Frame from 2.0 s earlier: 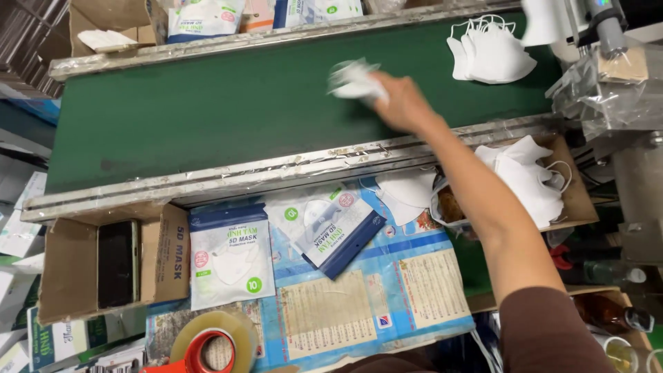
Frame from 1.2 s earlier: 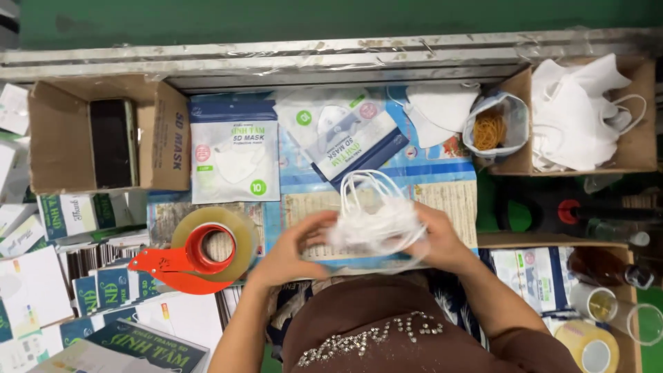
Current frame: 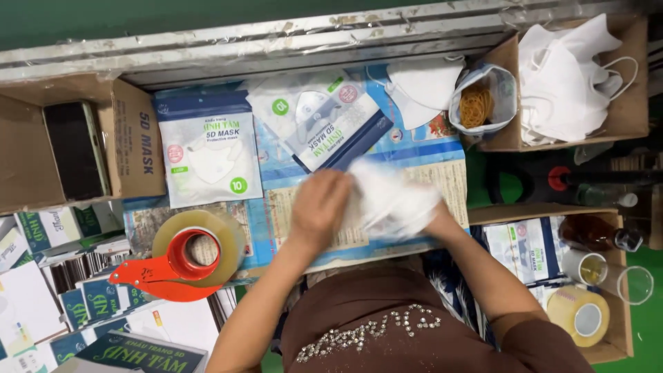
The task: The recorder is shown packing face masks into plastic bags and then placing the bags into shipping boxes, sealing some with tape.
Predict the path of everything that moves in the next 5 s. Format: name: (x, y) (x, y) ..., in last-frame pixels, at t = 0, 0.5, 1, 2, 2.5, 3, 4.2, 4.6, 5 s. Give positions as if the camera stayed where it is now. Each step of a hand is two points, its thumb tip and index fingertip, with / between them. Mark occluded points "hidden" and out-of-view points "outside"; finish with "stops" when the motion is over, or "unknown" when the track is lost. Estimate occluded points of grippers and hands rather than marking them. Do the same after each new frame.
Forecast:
stack of white masks: (394, 200) (419, 163) (402, 151) hidden hidden hidden hidden hidden hidden
blue-topped plastic mask bag: (329, 126) (332, 125) (331, 134) (375, 207) (365, 233) (363, 236) (371, 220) (375, 221) (376, 196)
left hand: (347, 198)/(351, 181) (353, 160)/(351, 157) (359, 166)/(359, 160) (397, 241)/(391, 225) (380, 226)/(373, 207) (375, 227)/(375, 216) (375, 216)/(372, 198) (384, 234)/(379, 217) (352, 212)/(341, 175)
right hand: (389, 208)/(383, 182) (398, 176)/(394, 164) (384, 172)/(378, 158) (396, 221)/(392, 209) (393, 228)/(389, 206) (381, 243)/(379, 223) (397, 225)/(394, 202) (405, 222)/(401, 206) (440, 191)/(438, 184)

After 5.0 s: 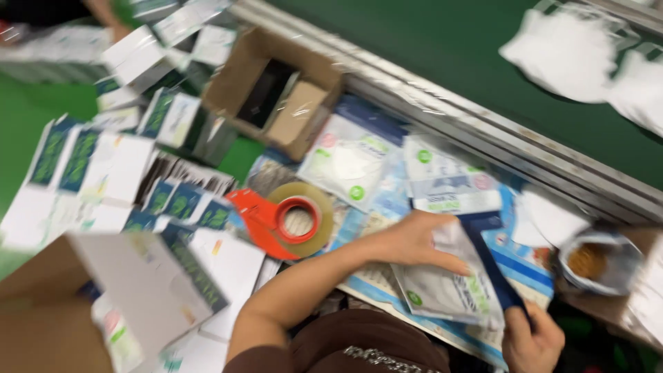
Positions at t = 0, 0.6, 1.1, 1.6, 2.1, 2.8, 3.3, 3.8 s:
stack of white masks: (565, 54) (565, 54) (577, 46) (435, 247) (443, 280) (489, 281) (507, 275) (498, 256)
blue-topped plastic mask bag: (456, 275) (361, 153) (357, 156) stops
blue-topped plastic mask bag: (454, 184) (454, 184) (454, 184) (454, 184) (454, 184) (454, 184) (447, 199) (475, 205)
left hand: (457, 269)/(456, 238) (357, 158)/(349, 119) (388, 173)/(381, 141) (415, 267)/(427, 239) (402, 299)/(415, 281) (454, 242)/(466, 231) (447, 219)/(446, 218) (464, 239)/(472, 228)
right hand: (510, 308)/(511, 301) (459, 101)/(518, 45) (549, 62)/(553, 39) (437, 280)/(456, 240) (435, 306)/(450, 273) (442, 289)/(448, 270) (472, 271)/(472, 256) (467, 261)/(471, 248)

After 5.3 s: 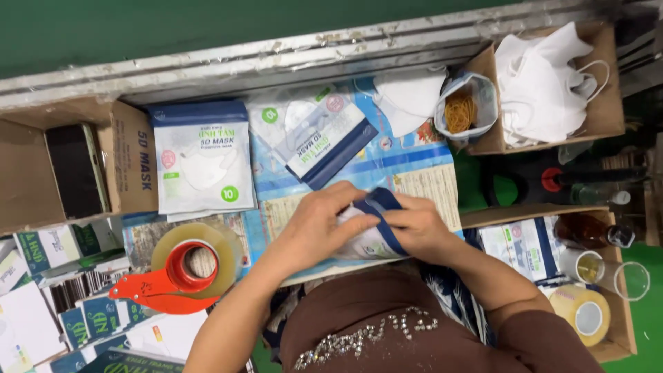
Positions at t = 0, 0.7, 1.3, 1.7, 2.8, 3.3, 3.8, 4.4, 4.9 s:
stack of white masks: outside outside outside outside (349, 188) (334, 194) (369, 246) (404, 149) (383, 165)
blue-topped plastic mask bag: (365, 226) (351, 226) (245, 146) (202, 140) (210, 142) stops
blue-topped plastic mask bag: (319, 137) (319, 137) (319, 137) (319, 137) (319, 137) (319, 137) (319, 137) (316, 127) (327, 122)
left hand: (373, 223)/(368, 202) (357, 203)/(350, 202) (244, 153)/(206, 141) (222, 161)/(183, 136) (342, 212)/(332, 179) (345, 238)/(335, 206) (357, 244)/(358, 227) (330, 160)/(330, 154) (333, 157)/(330, 154)
right hand: (375, 229)/(370, 215) (396, 233)/(397, 227) (381, 183)/(370, 173) (302, 69)/(304, 9) (353, 218)/(349, 171) (358, 223)/(355, 188) (359, 242)/(347, 206) (375, 170)/(370, 158) (357, 187)/(350, 177)

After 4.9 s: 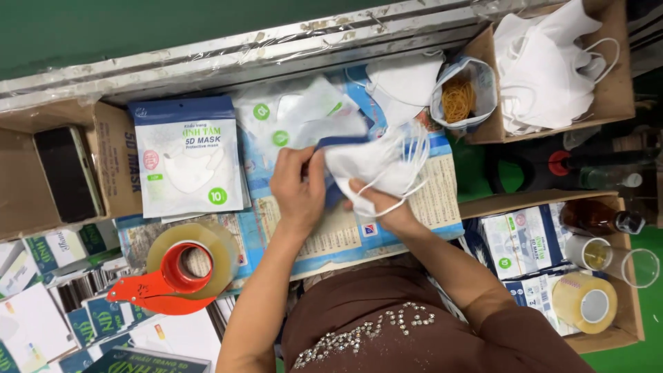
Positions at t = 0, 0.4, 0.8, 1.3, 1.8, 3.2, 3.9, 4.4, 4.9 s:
stack of white masks: (375, 168) (406, 169) (377, 197) hidden hidden hidden hidden hidden hidden
blue-topped plastic mask bag: (316, 124) (312, 152) (340, 184) (369, 220) (370, 231) (240, 173) (185, 150) stops
left hand: (325, 158)/(322, 155) (353, 194)/(350, 187) (378, 212)/(363, 193) (383, 228)/(365, 177) (372, 219)/(365, 217) (241, 177)/(197, 160) (330, 165)/(300, 130) (345, 166)/(309, 124) (345, 167)/(307, 121)
right hand: (355, 184)/(348, 174) (371, 187)/(366, 169) (371, 207)/(366, 184) (379, 228)/(372, 217) (382, 223)/(382, 214) (379, 217)/(371, 208) (374, 67)/(384, 42) outside outside

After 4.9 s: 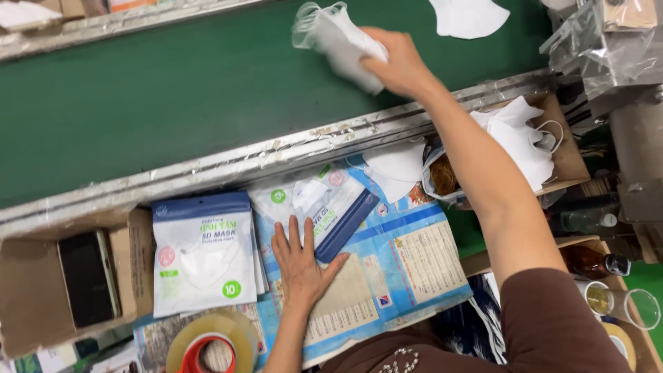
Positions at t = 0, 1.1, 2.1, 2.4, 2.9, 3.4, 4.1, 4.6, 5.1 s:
stack of white masks: (344, 44) (353, 324) (408, 238) (402, 241) (384, 243) (381, 319) hidden hidden hidden
blue-topped plastic mask bag: (329, 212) (329, 212) (319, 219) (318, 217) (339, 219) (338, 272) (382, 331) (369, 331) (362, 322)
left hand: (346, 256)/(307, 220) (349, 333)/(344, 308) (336, 247)/(337, 238) (338, 239)/(337, 234) (341, 245)/(338, 242) (377, 309)/(364, 290) (387, 330)/(377, 307) (371, 316)/(366, 308) (339, 296)/(326, 289)
right hand: (375, 64)/(363, 40) (368, 319)/(353, 290) (386, 252)/(376, 243) (380, 259)/(371, 247) (369, 261)/(362, 245) (377, 308)/(368, 284) (394, 319)/(387, 312) (375, 316)/(379, 309) (392, 310)/(393, 308)

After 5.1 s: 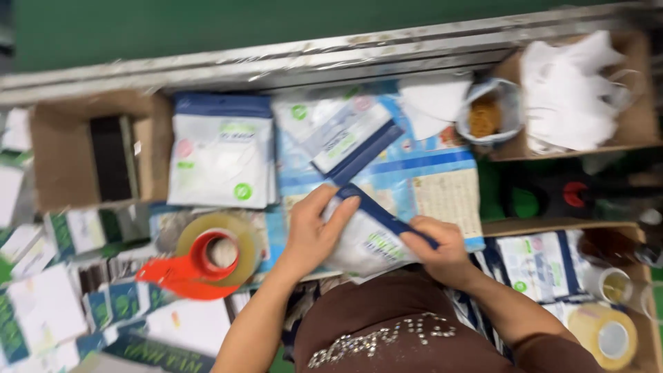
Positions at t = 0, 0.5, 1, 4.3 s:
blue-topped plastic mask bag: (373, 236) (226, 164) (226, 152) hidden
left hand: (354, 206)/(342, 198) (212, 168)/(173, 155) (205, 165)/(190, 161) unknown
right hand: (404, 237)/(406, 236) (289, 159)/(289, 139) (233, 171)/(250, 138) (351, 14)/outside

